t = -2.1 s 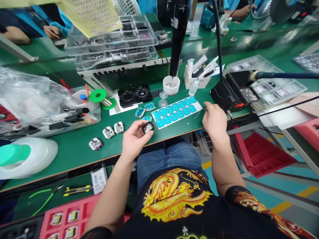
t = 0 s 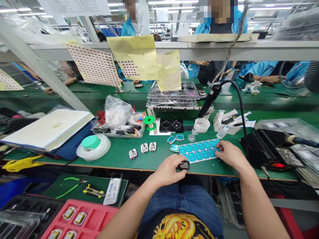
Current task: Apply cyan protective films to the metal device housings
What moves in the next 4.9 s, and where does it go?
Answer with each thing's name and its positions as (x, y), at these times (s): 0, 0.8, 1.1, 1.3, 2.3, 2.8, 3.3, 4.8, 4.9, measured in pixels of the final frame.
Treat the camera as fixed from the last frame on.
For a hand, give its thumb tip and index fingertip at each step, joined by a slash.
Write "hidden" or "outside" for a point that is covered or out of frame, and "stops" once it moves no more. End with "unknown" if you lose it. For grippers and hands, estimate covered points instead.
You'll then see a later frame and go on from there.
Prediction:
black metal device housing: (183, 165) (183, 165) (183, 165) (183, 165) (178, 154) stops
cyan protective film: (217, 151) (217, 151) (218, 151) (221, 147) (185, 149) (182, 153) (184, 150) (179, 155) (179, 155)
left hand: (184, 171)/(189, 162) (184, 171)/(189, 162) (184, 171)/(189, 162) (184, 171)/(189, 162) (182, 160)/(179, 149) stops
right hand: (217, 152)/(218, 149) (218, 152)/(218, 148) (219, 152)/(220, 152) (221, 149)/(223, 149) (186, 149)/(188, 146) (183, 150)/(186, 149) (185, 150)/(189, 150) (182, 153)/(182, 153) (182, 153)/(182, 154)

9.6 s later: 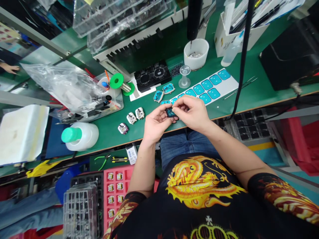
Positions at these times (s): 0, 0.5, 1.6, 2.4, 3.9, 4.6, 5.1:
right hand: (176, 108)/(174, 110) (175, 108)/(174, 110) (177, 107)/(176, 110) (177, 107)/(173, 108) (174, 100)/(176, 109) (174, 103)/(173, 104) (170, 115)/(170, 106)

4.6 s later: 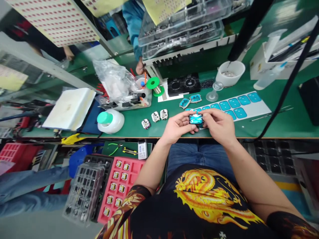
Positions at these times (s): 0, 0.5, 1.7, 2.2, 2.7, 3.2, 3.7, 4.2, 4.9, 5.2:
small silver device housing: hidden hidden hidden hidden (182, 129) (175, 124) (169, 118) stops
left hand: (197, 128)/(197, 113) (196, 127)/(195, 113) (141, 66)/(141, 64) (162, 99)/(166, 95) (184, 132)/(184, 124) (188, 125)/(185, 118) (193, 127)/(192, 114) (195, 129)/(192, 114) (197, 128)/(194, 116) (197, 129)/(195, 116)
right hand: (201, 113)/(198, 114) (194, 123)/(195, 114) (198, 118)/(199, 113) (198, 118)/(199, 112) (198, 118)/(198, 112) (197, 120)/(198, 113) (192, 125)/(193, 116) (195, 126)/(190, 115) (276, 117)/(271, 114) (276, 117)/(271, 116)

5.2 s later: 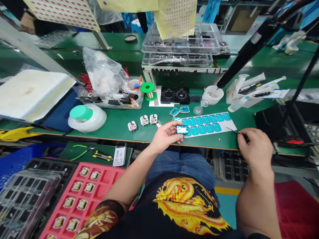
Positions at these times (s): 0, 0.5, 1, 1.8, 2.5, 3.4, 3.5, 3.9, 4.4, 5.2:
black metal device housing: (182, 130) (181, 129) (181, 128) (184, 122) stops
cyan protective film: (182, 130) (181, 129) (181, 128) (184, 122) stops
metal tweezers: (236, 132) (231, 137) (236, 141) (210, 126) (198, 137) (197, 136) (197, 136) (197, 136) (199, 136) (201, 134)
left hand: (185, 137)/(184, 125) (185, 137)/(181, 124) (186, 136)/(182, 123) (190, 128)/(184, 117) stops
right hand: (241, 134)/(238, 133) (220, 137)/(218, 133) (220, 136)/(219, 134) (200, 122)/(197, 120) (188, 131)/(186, 127) (187, 130)/(184, 128) (187, 130)/(184, 128) (188, 130)/(184, 127) (191, 129)/(188, 126) (193, 128)/(189, 126)

